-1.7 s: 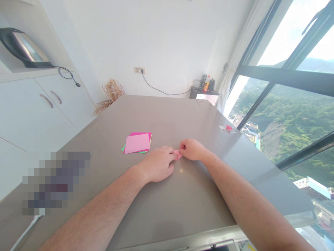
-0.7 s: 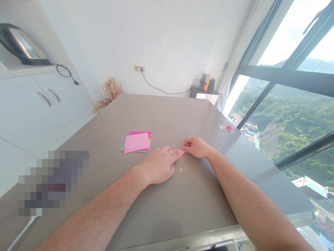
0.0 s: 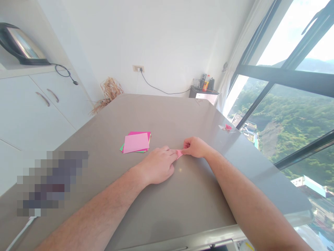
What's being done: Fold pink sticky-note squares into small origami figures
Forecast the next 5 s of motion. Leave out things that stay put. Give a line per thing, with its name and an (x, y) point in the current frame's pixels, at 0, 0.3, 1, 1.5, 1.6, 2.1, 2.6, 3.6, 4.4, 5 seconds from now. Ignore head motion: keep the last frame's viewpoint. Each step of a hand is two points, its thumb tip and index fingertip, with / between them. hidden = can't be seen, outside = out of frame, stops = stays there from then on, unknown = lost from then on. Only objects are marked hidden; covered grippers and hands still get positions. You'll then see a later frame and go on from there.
right hand: (183, 153)/(187, 151) (184, 153)/(187, 150) (187, 149)/(189, 149) (185, 151)/(185, 152) (185, 151)/(185, 152) (185, 150)/(184, 152) (185, 149)/(184, 152) (183, 152)/(185, 150) (177, 158)/(185, 152) (176, 158)/(185, 151)

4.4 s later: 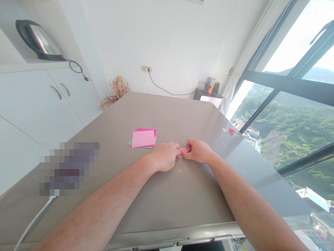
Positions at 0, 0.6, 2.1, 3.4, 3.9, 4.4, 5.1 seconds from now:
left hand: (172, 158)/(181, 159) (171, 158)/(182, 158) (173, 152)/(175, 151) (174, 151)/(176, 151) (172, 151)/(177, 152) (169, 151)/(174, 152) (172, 151)/(175, 156)
right hand: (181, 155)/(189, 150) (181, 155)/(190, 149) (184, 154)/(182, 151) (185, 152)/(182, 152) (185, 151)/(181, 151) (187, 151)/(183, 152) (186, 151)/(180, 155)

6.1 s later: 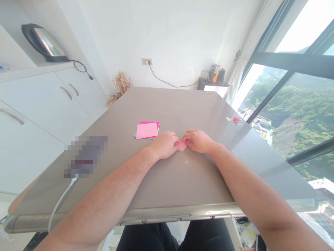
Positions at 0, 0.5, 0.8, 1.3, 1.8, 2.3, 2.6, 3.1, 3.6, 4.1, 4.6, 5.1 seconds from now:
folded pink origami paper: (182, 146) (181, 145) (182, 145) (183, 146) (182, 146) (183, 145) (182, 145) (185, 142) (187, 141) (185, 141) stops
left hand: (180, 146)/(178, 146) (181, 145)/(179, 149) (180, 145)/(176, 149) (175, 146)/(181, 150) (175, 146)/(180, 151) (174, 145)/(174, 150) (175, 145)/(172, 149) (177, 146)/(171, 149) (185, 149)/(186, 144) (185, 149)/(184, 141) (185, 142)/(183, 146) (183, 141)/(183, 142)
right hand: (187, 142)/(184, 145) (183, 146)/(184, 147) (184, 144)/(189, 148) (185, 144)/(189, 149) (186, 144)/(188, 150) (186, 144)/(192, 149) (186, 144)/(193, 148) (188, 144)/(197, 147) (188, 144)/(194, 145) (192, 140)/(190, 138) (188, 141)/(189, 142) (187, 138)/(187, 140)

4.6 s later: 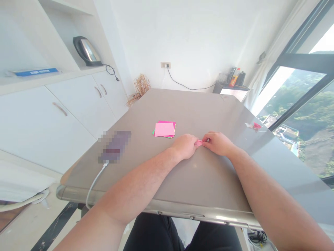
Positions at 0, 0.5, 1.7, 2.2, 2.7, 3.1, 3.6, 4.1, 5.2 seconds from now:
folded pink origami paper: (199, 143) (200, 141) (198, 135) (198, 135) (199, 133) (200, 134) (199, 136) stops
left hand: (201, 144)/(198, 147) (199, 143)/(199, 143) (194, 137)/(190, 141) (194, 141)/(193, 142) (194, 140)/(193, 142) (199, 138)/(199, 134) (195, 133)/(193, 132) stops
right hand: (204, 142)/(204, 144) (203, 140)/(203, 142) (201, 136)/(204, 139) (203, 133)/(206, 137) (203, 130)/(206, 135) (200, 134)/(202, 138) (202, 132)/(203, 137) (201, 134)/(201, 136) (202, 135)/(200, 133)

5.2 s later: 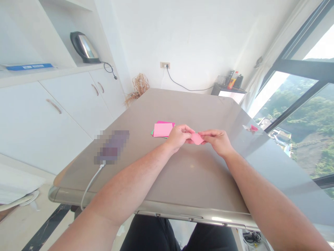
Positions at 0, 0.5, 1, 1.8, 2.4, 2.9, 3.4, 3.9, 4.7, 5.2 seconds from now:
folded pink origami paper: (197, 139) (197, 134) (197, 131) (198, 132) (199, 134) (199, 132) (198, 132) stops
right hand: (201, 136)/(198, 135) (202, 132)/(199, 130) (203, 132)/(201, 131) (207, 131)/(203, 128) (209, 131)/(204, 128) (208, 131)/(206, 129) (208, 131)/(206, 128) (208, 131)/(205, 129) (204, 131)/(205, 133) (201, 135)/(200, 134)

